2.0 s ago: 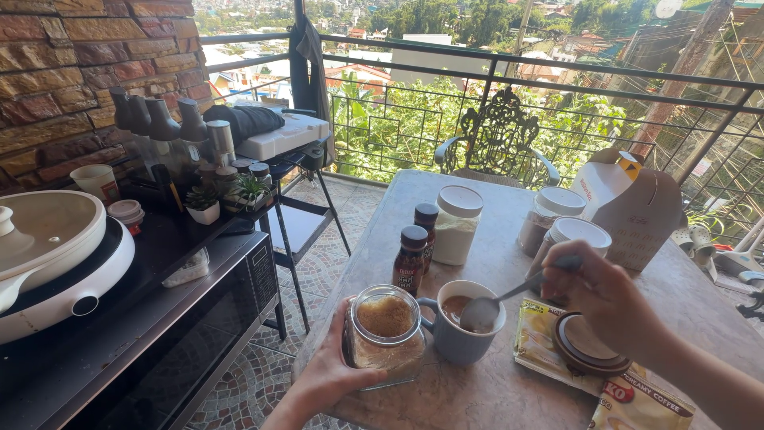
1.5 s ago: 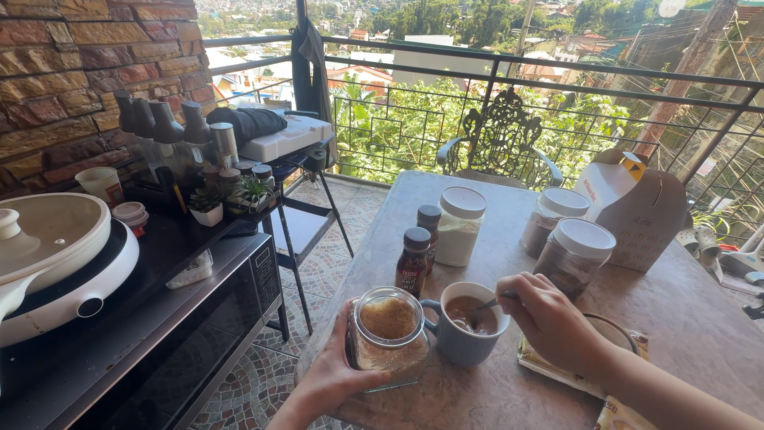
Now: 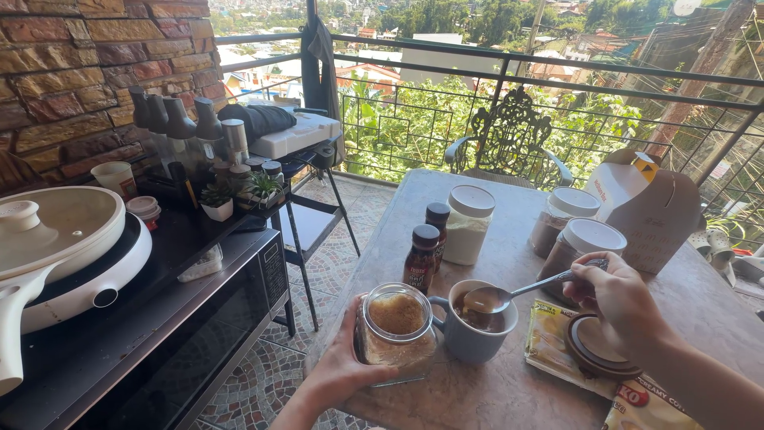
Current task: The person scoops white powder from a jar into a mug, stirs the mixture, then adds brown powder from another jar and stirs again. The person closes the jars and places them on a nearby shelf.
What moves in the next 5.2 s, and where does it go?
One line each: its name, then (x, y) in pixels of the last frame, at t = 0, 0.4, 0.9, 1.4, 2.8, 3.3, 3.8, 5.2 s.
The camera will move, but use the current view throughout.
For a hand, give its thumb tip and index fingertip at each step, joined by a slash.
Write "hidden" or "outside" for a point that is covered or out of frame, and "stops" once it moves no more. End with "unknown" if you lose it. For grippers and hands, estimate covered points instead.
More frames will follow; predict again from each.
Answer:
metal spoon: (529, 288) (533, 281) (482, 260) (417, 286) (527, 306) (507, 308) (501, 301) (527, 299)
right hand: (580, 267)/(577, 264) (575, 266)/(575, 262) (537, 232)/(532, 227) (434, 268)/(434, 260) (558, 304)/(561, 292) (516, 308)/(515, 298) (506, 290)/(508, 283) (555, 283)/(550, 278)

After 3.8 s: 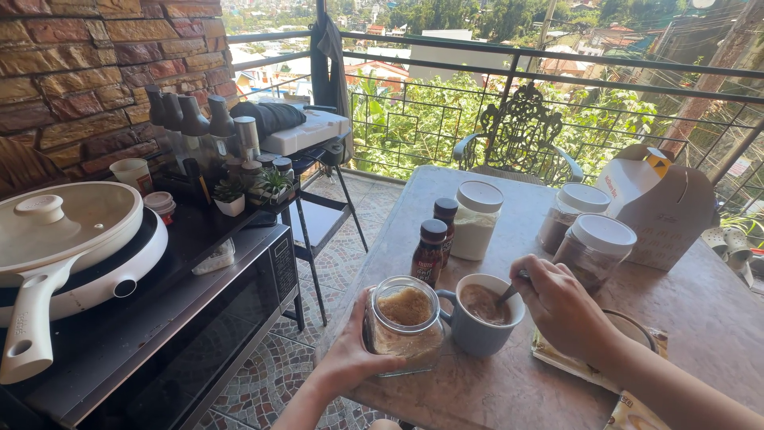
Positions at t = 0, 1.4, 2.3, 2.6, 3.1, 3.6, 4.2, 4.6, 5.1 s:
metal spoon: (510, 291) (536, 290) (518, 298) (506, 293) (513, 283) (490, 287) (506, 303) (495, 285) (506, 285)
right hand: (514, 281)/(517, 274) (563, 275)/(558, 269) (525, 295)/(522, 286) (518, 282)/(509, 277) (522, 277)/(515, 275) (502, 280)/(494, 276) (515, 294)/(508, 292) (504, 277)/(496, 272) (515, 272)/(506, 273)

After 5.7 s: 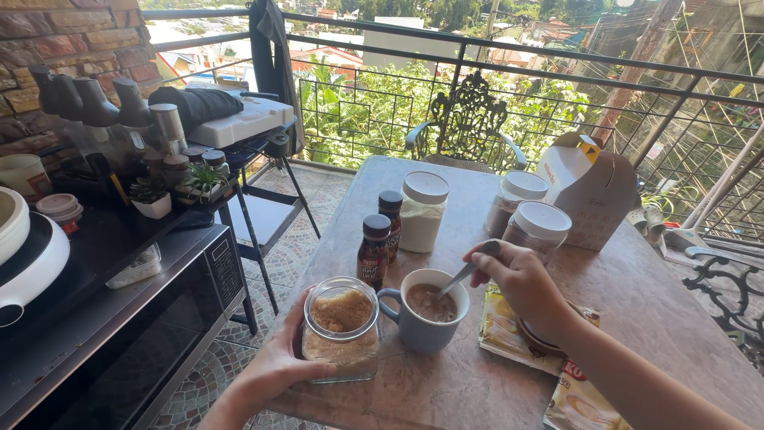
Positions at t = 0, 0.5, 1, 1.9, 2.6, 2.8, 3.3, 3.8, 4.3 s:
metal spoon: (461, 276) (467, 274) (448, 296) (475, 282) (467, 282) (455, 284) (468, 283) stops
square glass jar of light brown sugar: (341, 333) (342, 331) (342, 333) (339, 335) (340, 340) (336, 342) (337, 351) (337, 350) (323, 374)
round brown jar lid: (543, 334) (543, 334) (543, 334) (543, 334) (543, 334) (543, 334) (543, 334) (584, 276) (316, 317)
left hand: (333, 373)/(314, 284) (333, 370)/(315, 284) (331, 372)/(315, 285) (330, 373)/(311, 288) (333, 378)/(312, 290) (332, 378)/(310, 290) (331, 384)/(309, 295) (334, 384)/(308, 293) (311, 332)/(289, 285)
right hand: (477, 257)/(465, 262) (497, 248)/(484, 252) (460, 292)/(451, 286) (512, 259)/(496, 264) (488, 266)/(476, 269) (466, 273)/(456, 275) (518, 284)/(519, 268) (542, 278)/(568, 208) (308, 326)/(372, 266)

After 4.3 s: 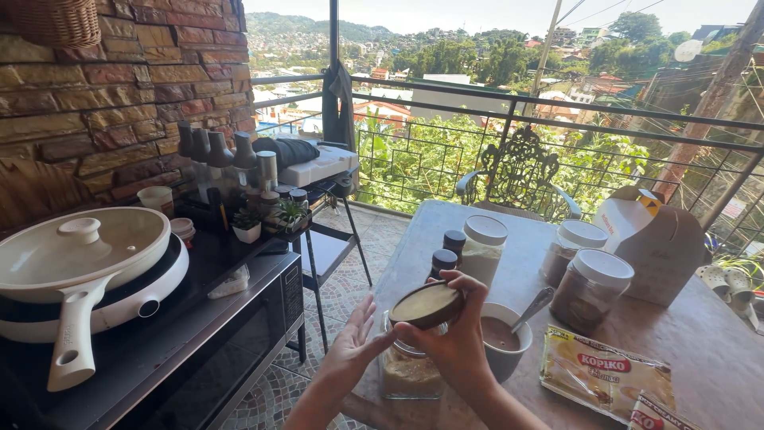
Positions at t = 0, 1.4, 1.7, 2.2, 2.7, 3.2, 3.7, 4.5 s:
square glass jar of light brown sugar: (411, 368) (412, 351) (413, 358) (415, 367) (512, 240) (571, 237) (539, 272) (529, 293)
round brown jar lid: (427, 306) (420, 306) (419, 316) (423, 330) (517, 190) (581, 200) (547, 242) (534, 267)
left hand: (394, 336)/(368, 299) (392, 315)/(406, 298) (400, 340)/(378, 293) (414, 390)/(377, 315) (489, 270)/(457, 187) (555, 253)/(561, 217) (523, 279)/(523, 248) (508, 296)/(498, 260)
right hand: (399, 327)/(451, 282) (409, 340)/(416, 307) (404, 357)/(417, 309) (431, 378)/(413, 318) (514, 270)/(526, 156) (574, 255)/(590, 182) (543, 289)/(559, 230) (532, 311)/(550, 254)

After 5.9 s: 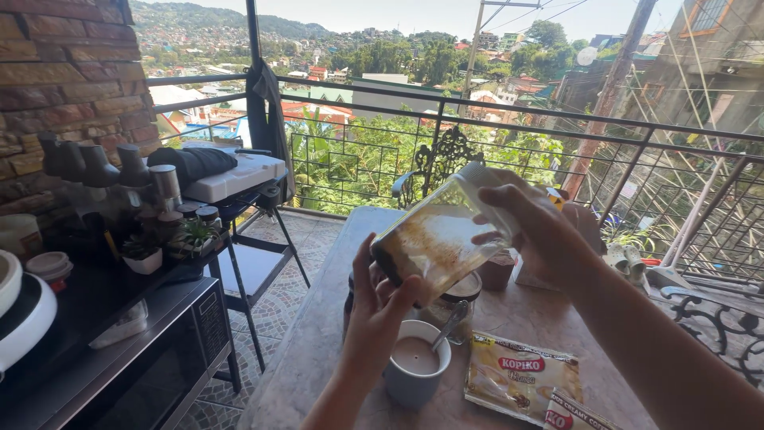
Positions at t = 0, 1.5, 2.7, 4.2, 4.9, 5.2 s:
metal spoon: (448, 327) hidden hidden (442, 334) (482, 312) (475, 303)
clear jar of dark brown powder: (439, 239) (346, 427) outside outside (327, 419) (325, 415)
white screw lid: (492, 199) (382, 385) outside (481, 419) stops
left hand: (415, 283)/(376, 238) outside/(283, 412) outside/(360, 411) (256, 422)/(316, 413) (244, 414)/(303, 376) (257, 400)/(313, 379)
right hand: (494, 196)/(480, 180) (352, 352)/(369, 354) (443, 428)/(430, 360) (461, 329)/(450, 320) (522, 298)/(523, 287) (542, 283)/(530, 281)

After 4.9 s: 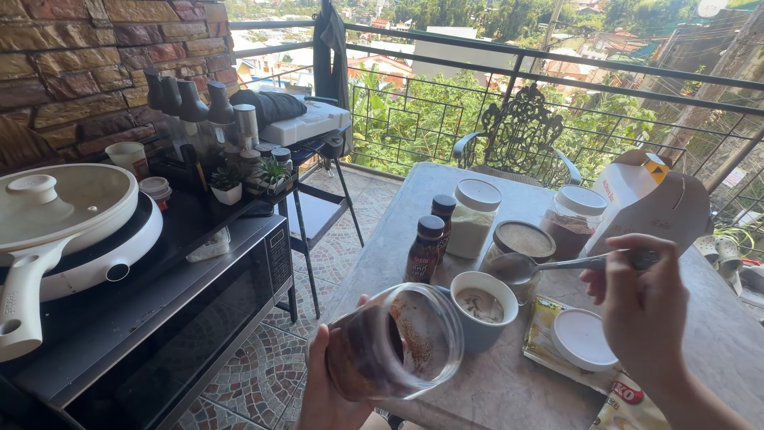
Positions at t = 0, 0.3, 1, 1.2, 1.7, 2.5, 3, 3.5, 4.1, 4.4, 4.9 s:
metal spoon: (567, 264) (556, 257) (427, 339) (419, 340) (438, 331) (540, 305) (544, 312) (512, 311) (503, 309) (509, 300) (510, 304)
clear jar of dark brown powder: (388, 346) (385, 343) (402, 352) (400, 353) (404, 349) (380, 316) stops
left hand: (321, 326)/(371, 304) (329, 317)/(380, 308) (349, 323)/(389, 303) (367, 342)/(383, 307) (344, 325)/(387, 307) (326, 315)/(362, 307) stops
right hand: (617, 255)/(618, 244) (639, 244)/(624, 241) (438, 344)/(451, 327) (433, 346)/(439, 331) (460, 336)/(465, 318) (576, 325)/(578, 314) (570, 338)/(566, 325) (526, 314)/(521, 302) (517, 299)/(509, 296) (512, 298)/(514, 290) (515, 291)/(517, 292)

